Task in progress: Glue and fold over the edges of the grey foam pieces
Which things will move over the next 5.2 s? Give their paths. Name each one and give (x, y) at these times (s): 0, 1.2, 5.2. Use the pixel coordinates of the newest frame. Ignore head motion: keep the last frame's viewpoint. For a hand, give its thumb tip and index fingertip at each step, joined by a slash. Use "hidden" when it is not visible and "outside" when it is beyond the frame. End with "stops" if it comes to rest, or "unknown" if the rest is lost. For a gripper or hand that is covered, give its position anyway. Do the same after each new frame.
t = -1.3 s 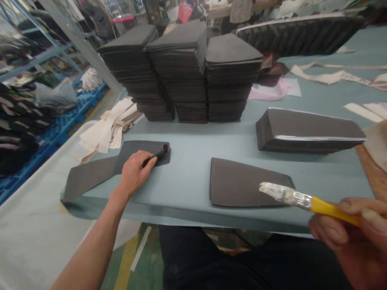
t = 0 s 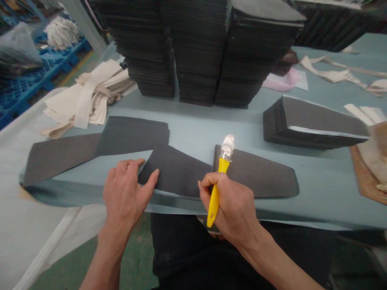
yellow-handled glue brush: (221, 173) (370, 176) (354, 186)
dark tapered fabric piece: (178, 172) (277, 174) (303, 166)
left hand: (154, 170)/(142, 162) (221, 165)/(213, 155) (290, 131)/(274, 120)
right hand: (207, 182)/(204, 190) (318, 176)/(328, 184) (325, 184)/(330, 188)

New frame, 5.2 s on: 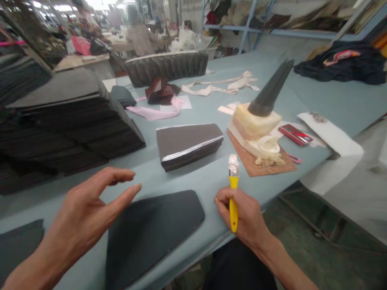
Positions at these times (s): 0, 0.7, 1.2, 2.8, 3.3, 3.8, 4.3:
yellow-handled glue brush: (233, 189) (235, 188) (235, 188) (276, 272) outside hidden (218, 220)
grey foam pieces with white edges: (189, 139) (196, 139) (193, 136) outside outside outside (107, 265)
left hand: (146, 184)/(139, 173) (181, 163)/(173, 147) (167, 153)/(170, 137) unknown
right hand: (219, 198)/(220, 203) (219, 196)/(221, 201) (218, 196)/(221, 201) (214, 282)/outside unknown

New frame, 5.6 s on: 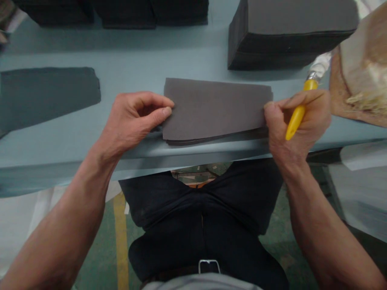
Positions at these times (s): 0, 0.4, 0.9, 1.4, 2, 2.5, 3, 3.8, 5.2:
yellow-handled glue brush: (307, 93) (305, 92) (300, 92) (297, 92) (296, 93) (296, 93) (296, 93) (298, 93) (307, 86)
left hand: (173, 113)/(173, 108) (177, 112)/(175, 106) (173, 110)/(172, 104) (175, 114)/(174, 109) (174, 114)/(173, 114) stops
right hand: (264, 106)/(283, 107) (271, 104)/(285, 103) (272, 106)/(283, 106) (270, 106)/(284, 106) (270, 105)/(284, 104) (268, 105)/(282, 104) (270, 103)/(282, 104) (271, 99)/(282, 105) (269, 98)/(279, 105)

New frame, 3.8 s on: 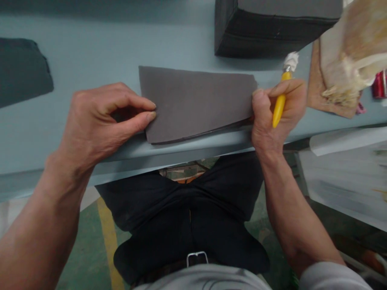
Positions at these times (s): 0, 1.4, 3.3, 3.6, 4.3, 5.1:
yellow-handled glue brush: (284, 86) (293, 79) (290, 79) (288, 78) (291, 77) (265, 90)
grey foam pieces with white edges: (198, 103) (195, 105) (219, 102) (214, 103) (194, 108) (193, 109)
right hand: (258, 92)/(268, 99) (256, 91)/(265, 98) (253, 102)/(267, 103) (251, 104)/(261, 104) (251, 105)/(251, 100) (237, 109)/(235, 114)

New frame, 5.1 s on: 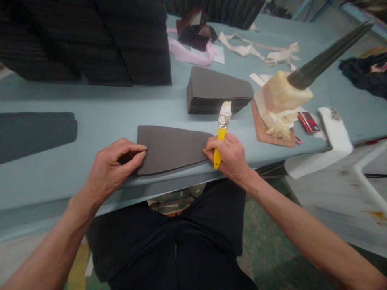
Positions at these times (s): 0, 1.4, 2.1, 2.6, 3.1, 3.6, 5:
yellow-handled glue brush: (221, 135) (195, 139) (198, 140) (199, 142) (202, 143) (204, 141) (214, 141)
grey foam pieces with white edges: (174, 149) (175, 148) (174, 149) (171, 151) (170, 152) (165, 151) (186, 152)
left hand: (145, 155)/(147, 152) (181, 151)/(186, 144) (180, 167)/(175, 134) (169, 169)/(166, 134) (161, 168)/(160, 135) (150, 164)/(153, 134) (193, 168)/(184, 132)
right hand: (206, 147)/(205, 150) (188, 150)/(179, 144) (185, 149)/(184, 145) (177, 158)/(185, 146) (182, 160)/(189, 147) (191, 154)/(192, 145) (199, 153)/(199, 145)

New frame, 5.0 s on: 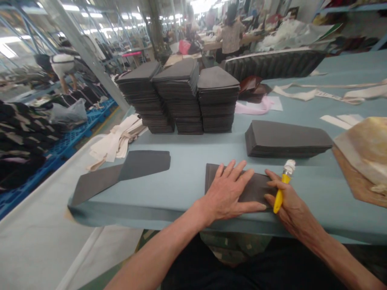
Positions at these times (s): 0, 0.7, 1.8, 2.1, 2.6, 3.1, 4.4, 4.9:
yellow-handled glue brush: (284, 184) (301, 189) (204, 175) (211, 172) (303, 175) (314, 179) (308, 178) (311, 180)
dark tapered fabric piece: (144, 164) (145, 163) (177, 182) (182, 179) (237, 179) (248, 186) (234, 187) (234, 188)
left hand: (261, 209)/(250, 171) (159, 165)/(158, 168) (164, 178)/(160, 177) (165, 177)/(162, 175) (206, 182)/(203, 177) (219, 188)/(217, 184) (215, 184)/(213, 180) unknown
right hand: (263, 193)/(264, 185) (274, 195)/(279, 189) (197, 181)/(194, 185) (203, 182)/(200, 185) (270, 180)/(283, 184) (284, 183)/(298, 186) (282, 181)/(294, 187) (286, 181)/(295, 185)

